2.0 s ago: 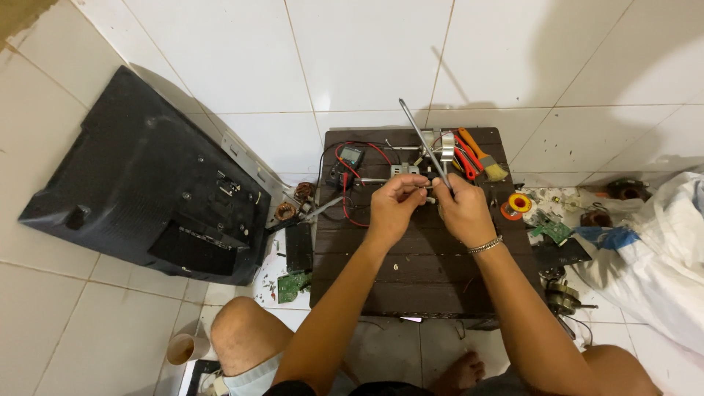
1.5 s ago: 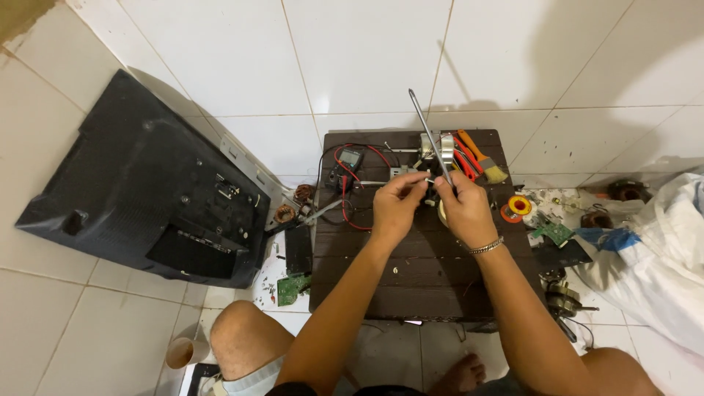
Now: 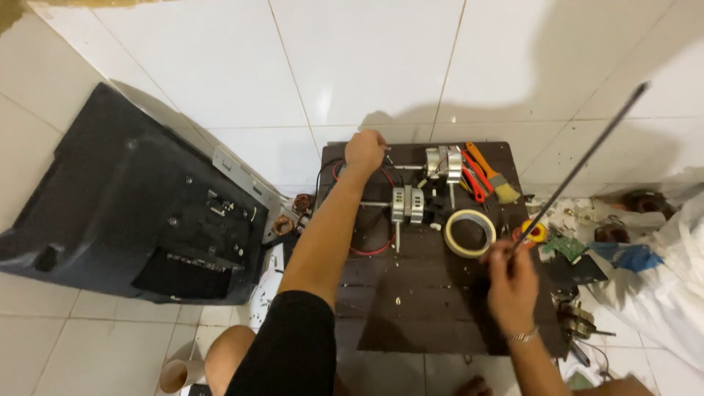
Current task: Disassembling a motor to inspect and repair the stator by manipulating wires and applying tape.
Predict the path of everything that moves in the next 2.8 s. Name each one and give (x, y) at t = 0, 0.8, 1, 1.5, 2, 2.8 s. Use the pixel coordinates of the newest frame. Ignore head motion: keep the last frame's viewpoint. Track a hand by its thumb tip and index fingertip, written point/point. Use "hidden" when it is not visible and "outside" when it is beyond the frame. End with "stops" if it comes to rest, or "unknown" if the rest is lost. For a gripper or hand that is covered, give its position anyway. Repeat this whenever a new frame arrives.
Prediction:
long screwdriver with red and black handle: (528, 231) (534, 278) (546, 292) (522, 303) (518, 286) (517, 299)
silver fan motor with black gearbox and wires: (410, 205) (416, 210) (417, 226) (403, 214) stops
small metal bolt: (387, 148) (383, 168) stops
left hand: (381, 145)/(384, 144) (424, 227)/(399, 183) (428, 219)/(396, 194) (379, 180)/(385, 182) (401, 189)/(397, 199) (401, 187)/(394, 202)
right hand: (503, 250)/(495, 251) (558, 317)/(551, 307) (568, 332)/(561, 319) (553, 333)/(538, 308) (542, 313)/(528, 287) (536, 322)/(522, 296)

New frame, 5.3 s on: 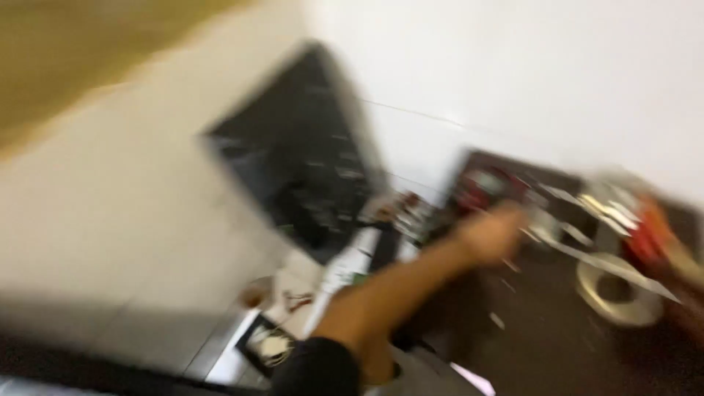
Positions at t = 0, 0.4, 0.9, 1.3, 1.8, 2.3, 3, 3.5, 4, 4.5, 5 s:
silver fan motor with black gearbox and wires: (539, 223) (580, 236) (579, 238) (582, 238) (580, 238) (580, 237) (577, 238) (583, 234) (582, 230) (604, 223) (604, 223)
small metal bolt: hidden hidden hidden hidden hidden hidden hidden hidden hidden (649, 265) (668, 261)
left hand: (518, 247)/(540, 231) (555, 238)/(558, 232) (553, 238)/(559, 232) (555, 240)/(558, 233) (554, 239)/(556, 233) (552, 238)/(553, 232) (553, 235)/(548, 229) (572, 250)/(574, 247) (582, 245)/(587, 249) (653, 264)/(655, 260) (667, 264)/(668, 251)

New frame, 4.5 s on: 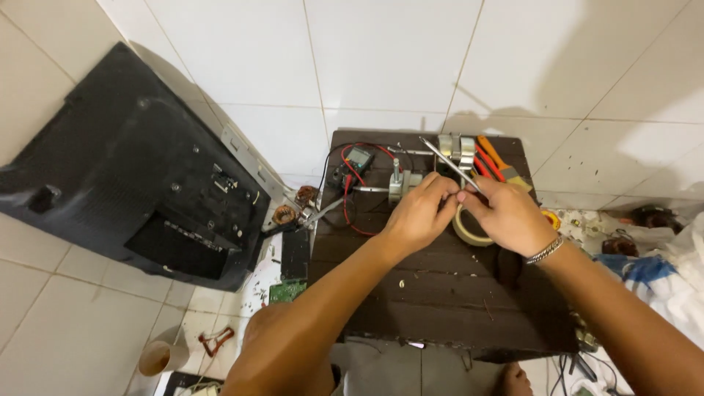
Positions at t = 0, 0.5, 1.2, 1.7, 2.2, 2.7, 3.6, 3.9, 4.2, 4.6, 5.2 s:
long screwdriver with red and black handle: (504, 209) (512, 197) (508, 200) (507, 199) (504, 200) (509, 190) (593, 156) (521, 196) (531, 190) (547, 227) (537, 221)
silver fan motor with black gearbox and wires: (408, 187) (408, 187) (408, 187) (408, 187) (408, 187) (408, 187) (408, 187) (408, 187) (417, 199) (415, 204) (416, 192)
small metal bolt: (458, 196) (466, 188) (467, 190) (465, 189) (466, 182) (467, 174) (400, 146) (396, 151) stops
left hand: (455, 198)/(454, 194) (463, 193)/(460, 182) (459, 192)/(464, 179) (458, 190)/(462, 178) (467, 187)/(470, 174) (473, 182)/(476, 167) (396, 133)/(395, 135) (382, 165)/(386, 154) (413, 181)/(398, 179) (409, 160)/(392, 193) (414, 173)/(398, 173)
right hand: (465, 196)/(473, 199) (476, 194)/(475, 184) (471, 192)/(476, 191) (470, 193)/(474, 191) (477, 181)/(476, 200) (478, 175)/(479, 183) (568, 177)/(560, 190) (524, 210)/(515, 211) (540, 202)/(523, 198) (541, 224)/(545, 238) (533, 224)/(542, 236)

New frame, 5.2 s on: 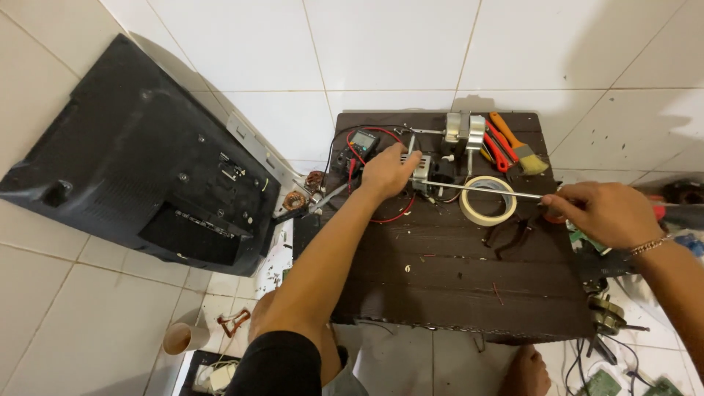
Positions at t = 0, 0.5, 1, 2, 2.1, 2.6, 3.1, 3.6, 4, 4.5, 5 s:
long screwdriver with red and black handle: (550, 199) (550, 199) (556, 194) (558, 182) (563, 180) (558, 183) (557, 191) (565, 184) (571, 185) (571, 183) (575, 190)
left hand: (418, 152)/(404, 153) (419, 152)/(405, 154) (419, 153)/(405, 156) (423, 155)/(415, 162) (424, 157)/(416, 165) (406, 174)/(412, 155) (406, 180)/(409, 174) (407, 180)/(409, 176) (407, 182)/(410, 178) (406, 182)/(407, 178) (405, 182)/(403, 170)
right hand: (546, 202)/(556, 214) (544, 202)/(559, 215) (546, 196)/(562, 205) (557, 185)/(563, 189) (562, 183)/(566, 183) (555, 188)/(564, 181) (542, 194)/(550, 183) (531, 189)/(537, 188) (523, 188)/(531, 188) (507, 188)/(513, 181) (510, 189)/(515, 186)

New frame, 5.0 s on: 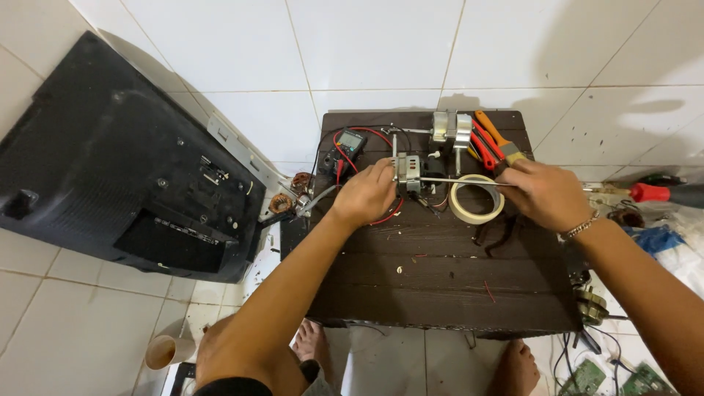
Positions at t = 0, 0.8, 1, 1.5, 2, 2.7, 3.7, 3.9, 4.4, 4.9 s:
long screwdriver with red and black handle: (561, 188) (582, 187) (588, 182) (515, 180) (522, 166) (522, 168) (514, 171) (513, 171) (494, 147) (492, 139)
silver fan motor with black gearbox and wires: (410, 173) (411, 171) (411, 170) (426, 160) stops
small metal bolt: hidden hidden hidden (469, 179) (476, 165) (476, 162) (472, 161) (470, 160) (464, 139) (460, 131)
left hand: (394, 184)/(392, 172) (411, 186)/(418, 186) (425, 183)/(429, 185) (475, 181)/(472, 179) (468, 157)/(468, 158) (469, 166)/(472, 152) (465, 162)/(469, 150) (465, 160)/(466, 149) (460, 143)/(461, 130) (455, 135)/(456, 123)
right hand: (498, 189)/(503, 186) (516, 186)/(522, 183) (524, 171)/(526, 170) (483, 177)/(485, 187) (488, 162)/(489, 165) (487, 160)/(488, 159) (483, 160)/(484, 157) (479, 158)/(479, 155) (477, 139)/(474, 143) (465, 125)/(462, 140)

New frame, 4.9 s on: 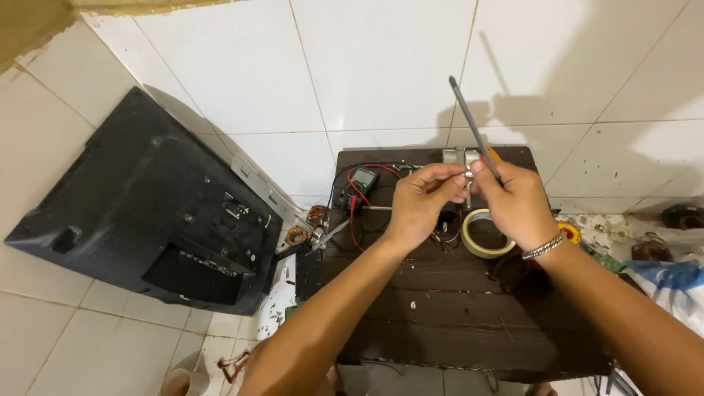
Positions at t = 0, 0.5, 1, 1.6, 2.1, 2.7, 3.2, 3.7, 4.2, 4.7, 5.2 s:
long screwdriver with red and black handle: (498, 180) (541, 147) (634, 177) (609, 207) (527, 194) (522, 189) (530, 213) (523, 225) (503, 227) (497, 221) (497, 221)
silver fan motor with black gearbox and wires: (438, 218) (438, 218) (438, 218) (438, 218) (439, 241) (436, 232) (412, 232) (426, 227) (414, 236) (408, 246) (402, 245)
small metal bolt: (468, 174) (425, 140) (394, 151) hidden hidden hidden hidden hidden hidden hidden hidden
left hand: (462, 177)/(463, 166) (423, 147)/(423, 138) (387, 148)/(390, 147) (408, 160)/(398, 160) (434, 219)/(410, 194) (436, 196)/(413, 197) (416, 191)/(410, 210) (413, 183)/(401, 209) (376, 176)/(400, 209) (404, 181)/(407, 207) (421, 210)/(400, 222)
right hand: (471, 168)/(470, 182) (536, 149)/(513, 175) (613, 191)/(587, 221) (584, 222)/(568, 241) (529, 263)/(527, 252) (526, 254)/(523, 242) (549, 247)/(546, 245) (514, 245)/(524, 227) (505, 260)/(506, 228) (425, 250)/(427, 187) (415, 274)/(417, 211)

